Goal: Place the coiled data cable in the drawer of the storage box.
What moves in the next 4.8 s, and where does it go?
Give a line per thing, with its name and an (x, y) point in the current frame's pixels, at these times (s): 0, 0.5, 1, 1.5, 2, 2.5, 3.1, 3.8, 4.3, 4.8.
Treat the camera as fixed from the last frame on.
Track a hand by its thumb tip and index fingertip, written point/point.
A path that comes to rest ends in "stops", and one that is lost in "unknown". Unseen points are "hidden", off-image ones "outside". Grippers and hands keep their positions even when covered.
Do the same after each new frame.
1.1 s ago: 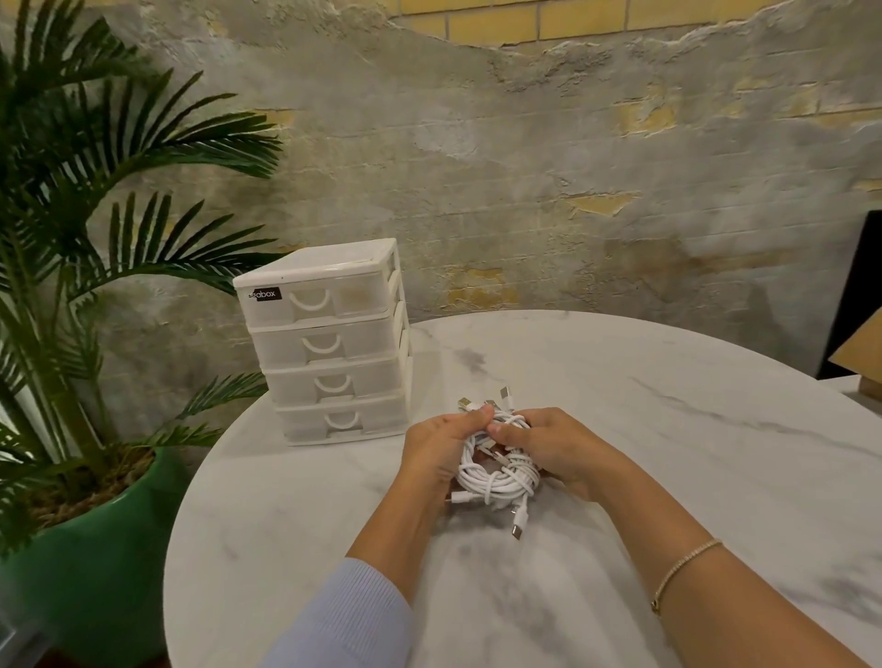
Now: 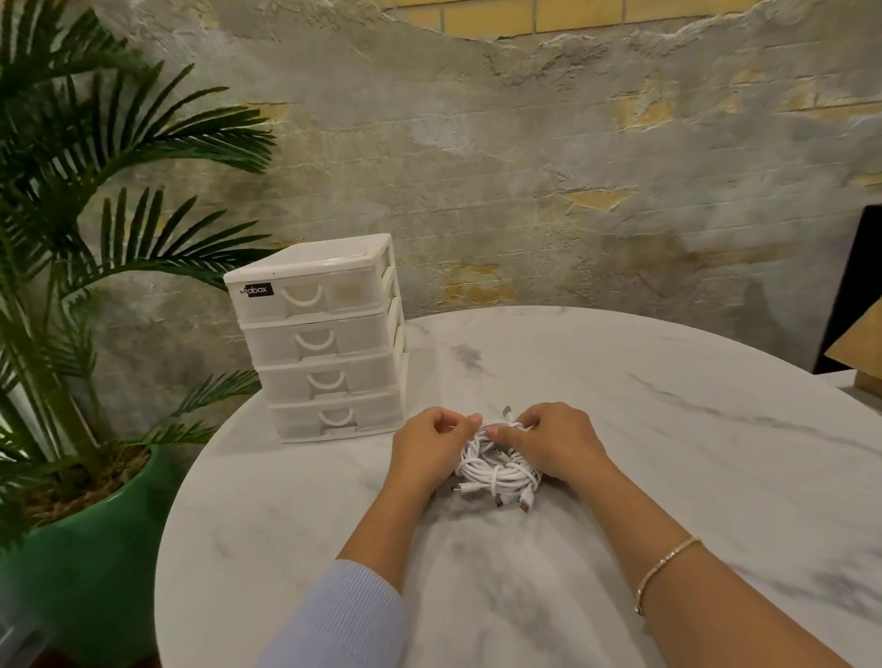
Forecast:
coiled white data cable: (496, 466) (494, 466) (505, 453) (505, 453) (505, 453) (505, 453) (505, 453) (495, 456) (476, 450) (343, 393)
translucent plastic drawer: (338, 416) (338, 416) (338, 416) (318, 419) (315, 429) (300, 452) (302, 475) (319, 479) stops
left hand: (476, 410)/(471, 423) (477, 418)/(474, 433) (330, 370)/(328, 359) (309, 304)/(295, 247) (304, 304)/(297, 249) (300, 307)/(297, 250) (299, 306)/(297, 249) (367, 318)/(318, 237) (453, 429)/(462, 374) (331, 385)/(322, 395)
right hand: (486, 423)/(518, 437) (481, 428)/(525, 449) (354, 426)/(374, 405) (344, 430)/(335, 417) (324, 444)/(327, 435) (314, 449)/(313, 435) (338, 473)/(330, 467) (486, 444)/(526, 461) (468, 454)/(462, 408) (350, 398)/(385, 345)

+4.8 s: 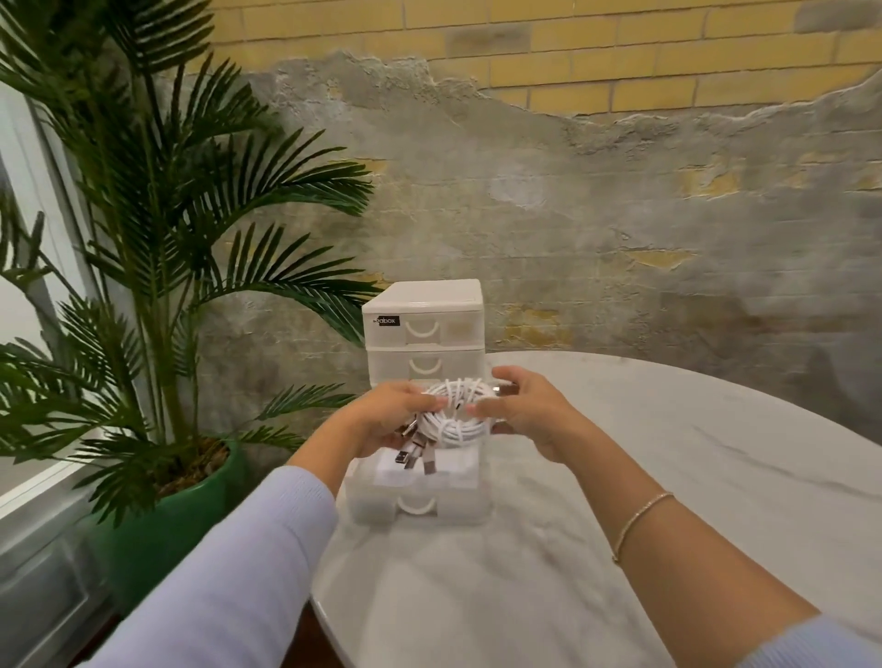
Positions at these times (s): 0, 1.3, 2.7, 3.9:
coiled white data cable: (449, 413) (430, 454) (418, 460) hidden
translucent plastic drawer: (419, 485) (419, 485) (419, 485) (428, 437)
left hand: (448, 405)/(443, 412) (418, 457)/(408, 459) (406, 337)/(406, 287) (423, 301)/(420, 294)
right hand: (466, 418)/(487, 377) (426, 466)/(446, 456) (437, 432)/(456, 430) (442, 434)/(507, 378)

